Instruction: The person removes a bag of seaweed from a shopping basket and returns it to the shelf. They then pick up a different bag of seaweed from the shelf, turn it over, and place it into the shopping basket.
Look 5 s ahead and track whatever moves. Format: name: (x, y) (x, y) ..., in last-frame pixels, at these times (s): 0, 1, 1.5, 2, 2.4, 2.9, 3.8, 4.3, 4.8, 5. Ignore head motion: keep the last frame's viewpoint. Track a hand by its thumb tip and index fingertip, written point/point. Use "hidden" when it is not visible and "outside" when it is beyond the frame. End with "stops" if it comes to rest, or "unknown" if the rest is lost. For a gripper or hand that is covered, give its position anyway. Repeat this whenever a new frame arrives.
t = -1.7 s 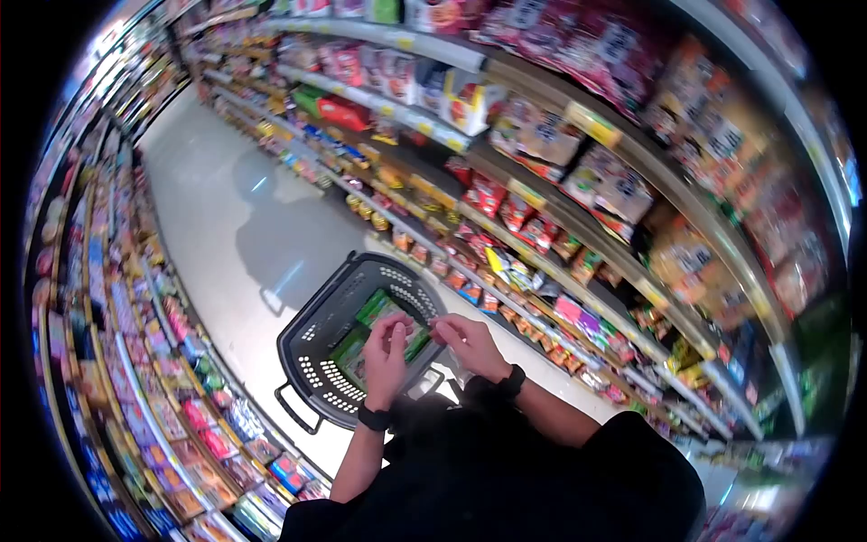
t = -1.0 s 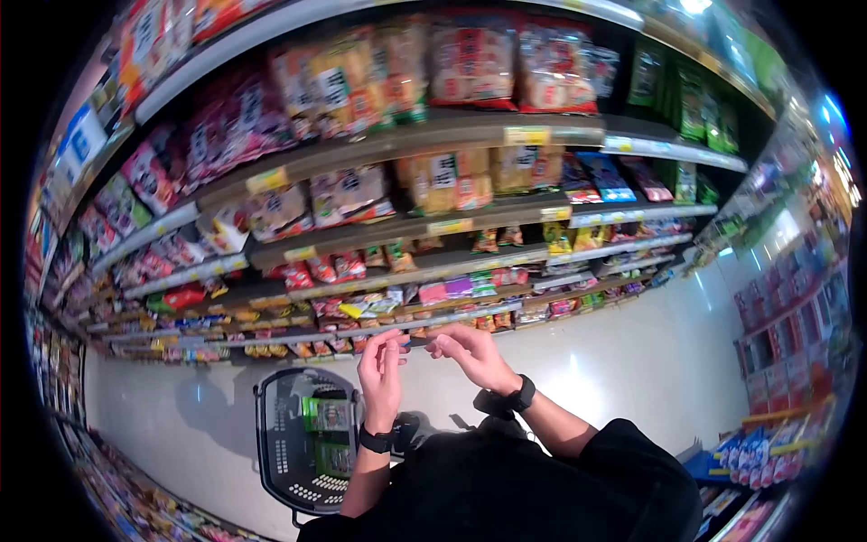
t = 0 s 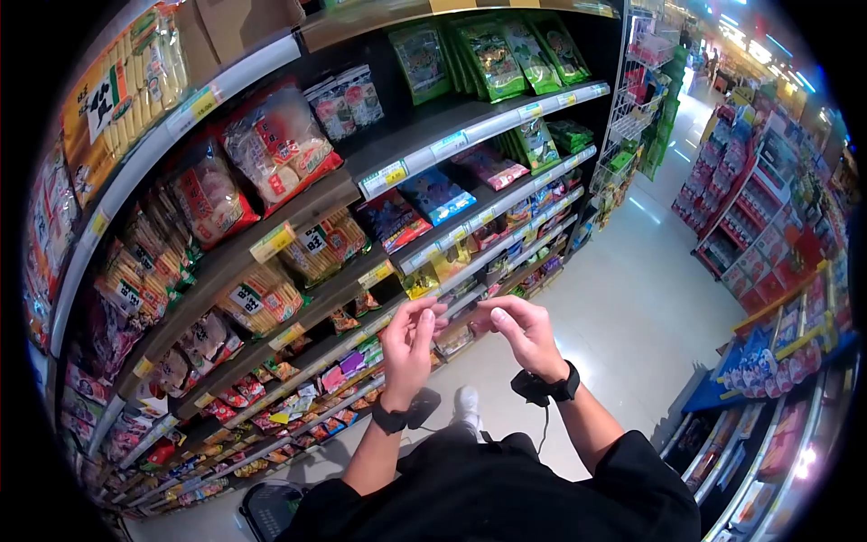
green seaweed bag with clear window: (421, 61) (421, 61) (421, 61) (419, 64) (416, 64) (414, 65) (417, 69) (438, 84) (450, 171) (437, 208)
left hand: (429, 313)/(434, 300) (424, 102)/(426, 97) (437, 52)/(435, 51) (425, 53)/(414, 53) (432, 56)/(423, 56) (426, 69)/(416, 69) (409, 64)/(402, 62) (441, 89)/(429, 88) (457, 187)/(442, 186) (448, 234)/(431, 232)
right hand: (494, 312)/(481, 305) (472, 98)/(467, 97) (471, 59)/(466, 57) (436, 50)/(438, 43) (431, 57)/(435, 49) (433, 59)/(436, 49) (449, 49)/(445, 47) (487, 65)/(479, 65) (507, 162)/(485, 141) (496, 194)/(471, 169)

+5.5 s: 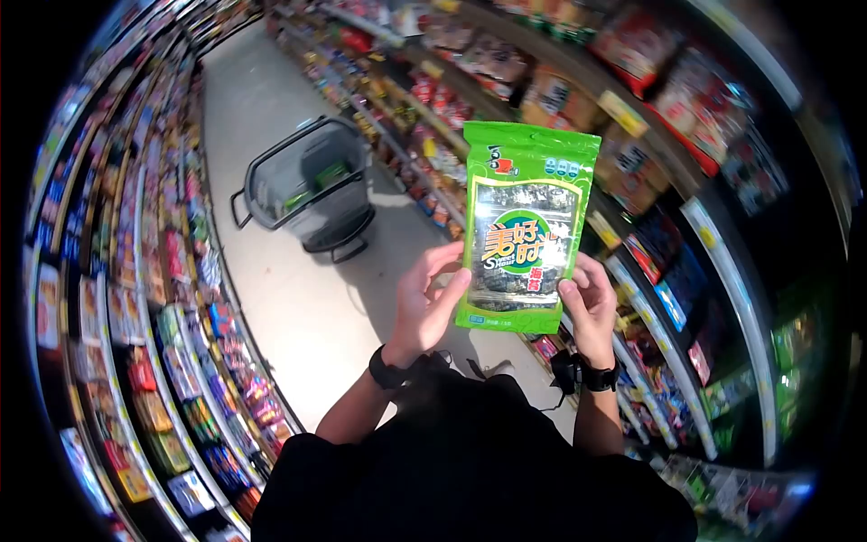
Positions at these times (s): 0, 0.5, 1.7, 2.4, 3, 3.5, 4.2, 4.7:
green seaweed bag with clear window: (523, 228) (334, 217) (281, 126) (288, 113) (311, 138) (323, 161) (336, 182) (335, 184)
left hand: (466, 275)/(464, 245) (326, 275)/(314, 258) (270, 159)/(266, 155) (275, 138)/(273, 135) (301, 156)/(298, 157) (316, 180)/(315, 180) (332, 204)/(330, 205) (331, 204)/(329, 204)
right hand: (561, 284)/(568, 252) (395, 234)/(388, 209) (314, 129)/(315, 125) (314, 115)/(317, 114) (331, 140)/(334, 140) (340, 162)/(345, 162) (352, 178)/(355, 180) (351, 182)/(354, 182)

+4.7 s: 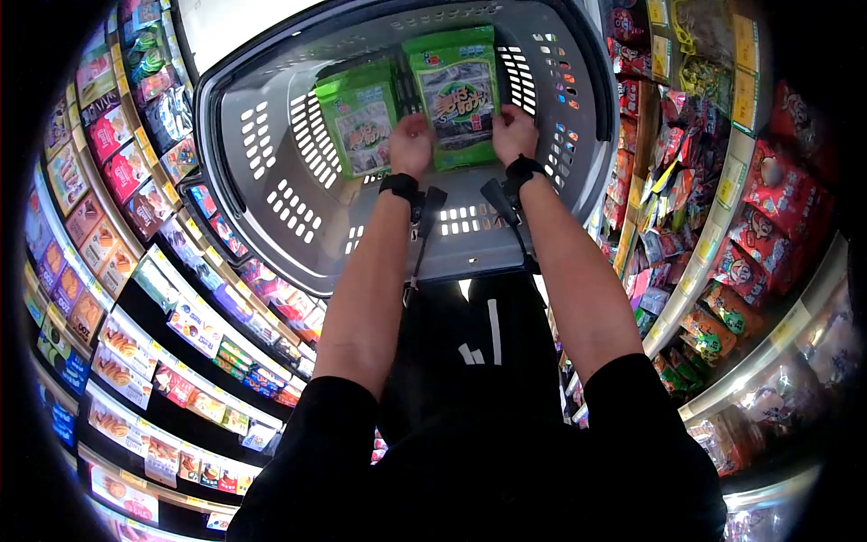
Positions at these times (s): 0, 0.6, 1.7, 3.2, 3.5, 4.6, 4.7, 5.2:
green seaweed bag with clear window: (457, 99) (460, 100) (481, 109) stops
left hand: (430, 129)/(423, 116) (422, 122)/(412, 111) (505, 451)/(504, 415) (557, 514)/(562, 510) (548, 512)/(552, 508) (574, 503)/(577, 500) stops
right hand: (496, 115)/(501, 109) (490, 112)/(508, 104) (603, 425)/(626, 389) (540, 519)/(548, 514) (532, 515)/(540, 511) (564, 502)/(569, 499) (563, 505)/(568, 501) (572, 505)/(578, 502)

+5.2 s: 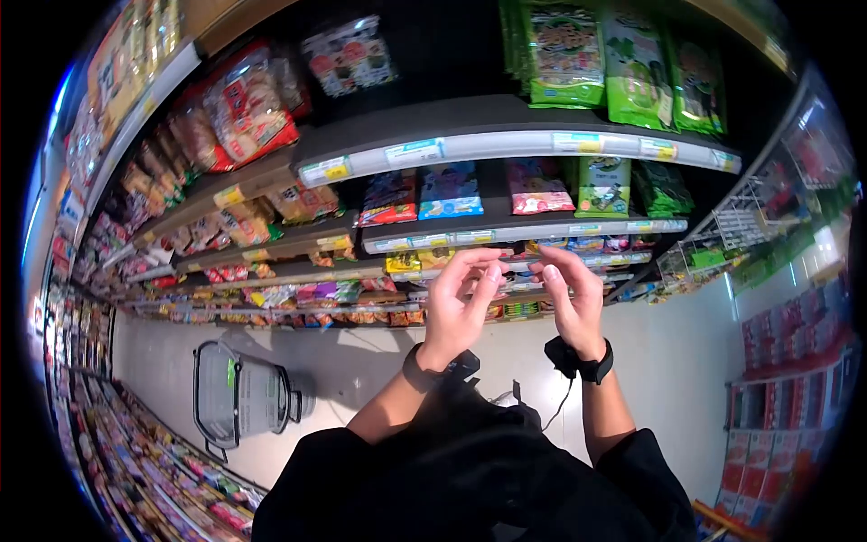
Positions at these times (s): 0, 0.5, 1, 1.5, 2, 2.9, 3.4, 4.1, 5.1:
left hand: (497, 271)/(495, 253) (359, 282)/(355, 263) (317, 280)/(319, 264) (321, 279)/(322, 265) (328, 278)/(329, 262) (304, 282)/(304, 267) (304, 288)/(307, 272) (351, 288)/(353, 269) (470, 277)/(465, 255)
right hand: (544, 269)/(540, 249) (427, 258)/(419, 244) (376, 273)/(374, 262) (362, 280)/(362, 261) (364, 276)/(363, 256) (346, 279)/(345, 262) (340, 290)/(341, 274) (387, 287)/(385, 269) (500, 271)/(494, 244)

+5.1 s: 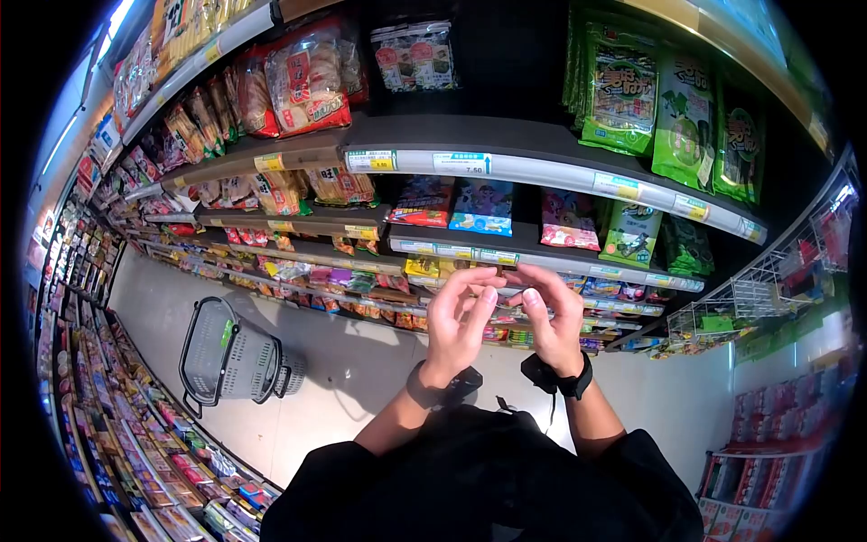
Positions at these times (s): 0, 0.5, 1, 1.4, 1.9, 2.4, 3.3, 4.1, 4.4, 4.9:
green seaweed bag with swirl pattern: (622, 92) (622, 92) (622, 92) (622, 92) (622, 92) (622, 92) (610, 78) (522, 93) (425, 175) (296, 311)
left hand: (492, 293)/(492, 271) (503, 301)/(503, 281) (520, 259)/(522, 241) (535, 228)/(539, 213) (551, 186)/(552, 174) (600, 130)/(597, 118) (620, 108)/(595, 85) (502, 149)/(481, 127) (399, 239)/(385, 219) (295, 370)/(285, 360)
right hand: (522, 294)/(522, 266) (565, 285)/(530, 274) (560, 256)/(544, 243) (572, 235)/(561, 226) (637, 219)/(623, 212) (682, 172)/(681, 156) (650, 111)/(657, 99) (609, 133)/(596, 112) (512, 196)/(497, 176) (333, 311)/(327, 299)

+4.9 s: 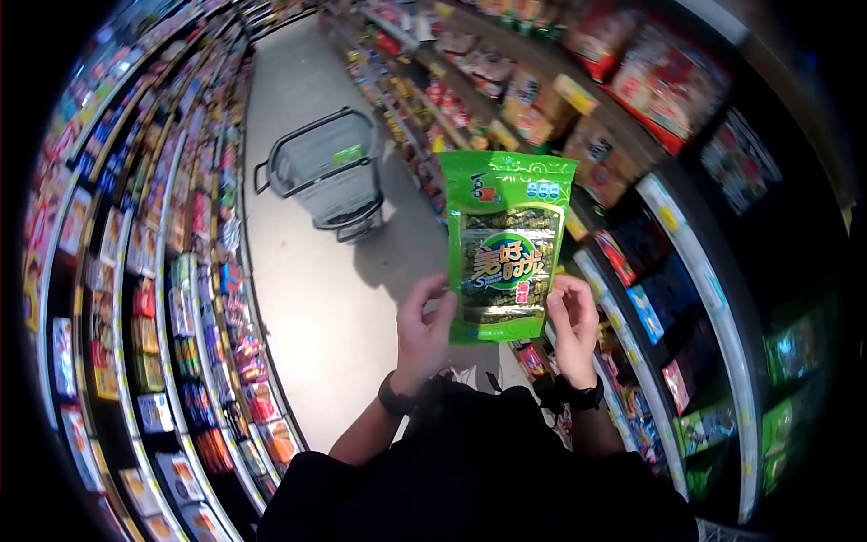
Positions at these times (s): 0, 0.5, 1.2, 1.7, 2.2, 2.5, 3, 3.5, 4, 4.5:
green seaweed bag with swirl pattern: (504, 248) (388, 235) (365, 149) (332, 140) (306, 125) (301, 123) (295, 108) (316, 87) (311, 84) (295, 87)
left hand: (451, 296)/(447, 275) (363, 284)/(359, 272) (349, 179)/(347, 177) (318, 168)/(318, 166) (286, 150)/(286, 148) (281, 144)/(282, 142) (280, 127)/(281, 127) (300, 103)/(299, 104) (297, 98)/(296, 100) (276, 101)/(276, 100)
right hand: (551, 296)/(552, 278) (442, 251)/(440, 236) (410, 152)/(408, 144) (366, 132)/(364, 124) (329, 120)/(331, 114) (322, 116)/(325, 111) (320, 102)/(321, 99) (339, 81)/(339, 80) (333, 76)/(333, 74) (310, 80)/(312, 78)

